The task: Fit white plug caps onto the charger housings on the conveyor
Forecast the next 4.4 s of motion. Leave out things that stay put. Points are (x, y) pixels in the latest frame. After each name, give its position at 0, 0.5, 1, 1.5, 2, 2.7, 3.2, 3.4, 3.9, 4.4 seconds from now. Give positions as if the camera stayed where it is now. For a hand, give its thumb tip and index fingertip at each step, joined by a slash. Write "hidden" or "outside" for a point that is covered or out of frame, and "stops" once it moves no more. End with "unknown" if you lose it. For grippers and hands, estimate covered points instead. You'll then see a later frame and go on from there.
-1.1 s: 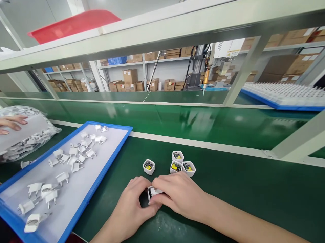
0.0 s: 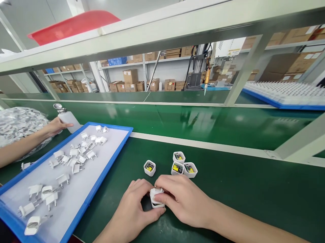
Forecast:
white charger housing: (156, 202) (156, 202) (154, 202) (157, 192) (156, 191) (157, 190) stops
white plug cap: (157, 195) (156, 195) (154, 197) (158, 186) (157, 185) (159, 183) stops
white charger housing: (150, 168) (150, 168) (150, 168) (150, 168) (151, 165) (137, 194) (137, 194) (135, 193) (133, 191) (144, 209)
white plug cap: (76, 169) (76, 169) (76, 169) (76, 169) (76, 169) (76, 169) (79, 168) (150, 208) (161, 201) (146, 204)
left hand: (161, 205)/(157, 202) (160, 203)/(154, 203) (160, 207)/(154, 206) (157, 200)/(156, 184) (152, 171)/(161, 165) (124, 186)/(123, 166) (88, 168)/(90, 162) (148, 207)/(151, 193) (138, 199)/(135, 177) (145, 222)/(145, 192)
right hand: (157, 193)/(166, 200) (158, 193)/(165, 201) (165, 205)/(159, 206) (159, 190)/(163, 193) (159, 189)/(162, 190) (159, 186)/(166, 191) (171, 205)/(165, 208) (159, 218)/(149, 217) (157, 208)/(149, 190) (150, 207)/(141, 201)

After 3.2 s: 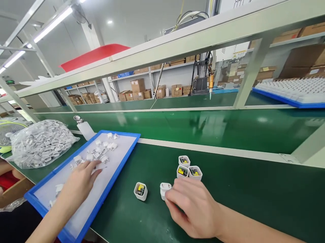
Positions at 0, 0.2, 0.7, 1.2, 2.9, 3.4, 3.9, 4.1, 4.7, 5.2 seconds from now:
white charger housing: (141, 191) (140, 191) (140, 192) (150, 209) (147, 218) (147, 217) (147, 218) (146, 221) (145, 226) (148, 224)
white plug cap: (94, 170) (152, 200) (161, 194) (149, 198) hidden (138, 213) (140, 220) (142, 222) (136, 227) (143, 215)
left hand: (102, 170)/(103, 166) (151, 202)/(154, 191) (145, 200)/(142, 179) (152, 221)/(151, 193) (155, 221)/(152, 211) (154, 229)/(153, 214) (156, 233)/(154, 213) (155, 234)/(153, 217) (158, 242)/(154, 221) (158, 238)/(155, 211)
right hand: (172, 200)/(165, 201) (161, 210)/(151, 208) (158, 202)/(153, 187) (153, 203)/(146, 197) unknown

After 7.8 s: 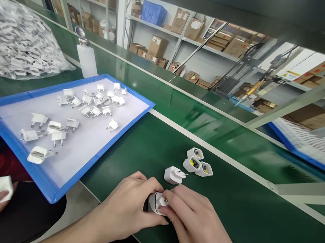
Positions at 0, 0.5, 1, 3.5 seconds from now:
white plug cap: (162, 202) (167, 208) (166, 203) hidden
left hand: (163, 221)/(160, 202) (165, 227)/(161, 203) (165, 224)/(161, 202) (122, 132)/(120, 129)
right hand: (168, 202)/(169, 218) (170, 207)/(172, 221) (171, 201)/(166, 210) (267, 198)/(267, 186)

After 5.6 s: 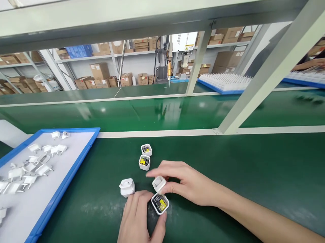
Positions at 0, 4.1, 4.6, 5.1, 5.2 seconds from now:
white charger housing: (160, 203) hidden hidden (162, 214) (161, 214)
white plug cap: (159, 183) (161, 207) (161, 210) (160, 205) (158, 204)
right hand: (157, 191)/(148, 179) (154, 219)/(167, 210) (159, 210)/(171, 213) (159, 206)/(166, 210) (158, 206)/(165, 210)

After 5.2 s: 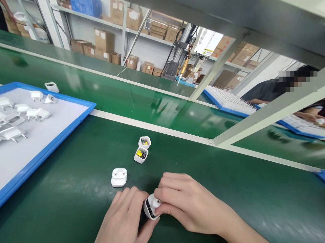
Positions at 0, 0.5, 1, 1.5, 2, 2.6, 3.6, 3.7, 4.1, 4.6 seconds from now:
white charger housing: (119, 180) (119, 180) (119, 180) (121, 178) (134, 189) (136, 193) (136, 192) (136, 192) (136, 192) (140, 191)
white plug cap: (119, 174) (119, 174) (119, 174) (124, 174) (138, 189) (142, 190) (141, 192) (141, 192) (140, 193) (147, 186)
white charger housing: (150, 209) (149, 208) (151, 207) (239, 176) (240, 178) (240, 178) (240, 178) (240, 178) (240, 178) hidden
white plug cap: (155, 203) (152, 206) (157, 205) (249, 175) (251, 178) (251, 178) (251, 178) (251, 178) hidden hidden
left hand: (150, 209)/(150, 211) (147, 210)/(148, 215) (150, 209)/(154, 208) (116, 196)/(119, 174) (125, 200)/(132, 194) (130, 200)/(134, 194) (129, 200)/(133, 196) (129, 200)/(133, 196) (128, 201)/(133, 196) (130, 202)/(135, 194)
right hand: (157, 206)/(160, 209) (154, 209)/(162, 215) (156, 209)/(160, 213) (248, 173)/(254, 174) (124, 199)/(130, 197) (134, 193)/(137, 194) (134, 198)/(137, 197) (134, 198)/(137, 198) (134, 198)/(136, 200) (141, 189)/(141, 188)

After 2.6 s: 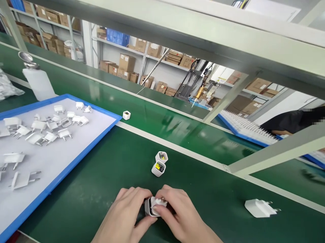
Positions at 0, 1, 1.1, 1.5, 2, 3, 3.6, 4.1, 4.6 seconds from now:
white plug cap: (158, 205) (157, 206) (157, 206) (156, 206) (164, 201) (154, 206) (154, 203) (155, 211) (153, 206)
left hand: (148, 210)/(152, 206) (147, 211)/(152, 207) (147, 211)/(152, 207) (147, 212)/(151, 207) (148, 213)/(153, 206) (148, 213)/(153, 210) (152, 220)/(154, 218) (155, 229)/(158, 220) (148, 214)/(157, 211)
right hand: (156, 203)/(156, 205) (156, 207)/(157, 208) (156, 208)/(156, 209) (156, 208)/(156, 211) (163, 200)/(162, 200) (156, 205)/(157, 214) (159, 215)/(161, 225) (158, 218)/(161, 228) (157, 208)/(160, 222)

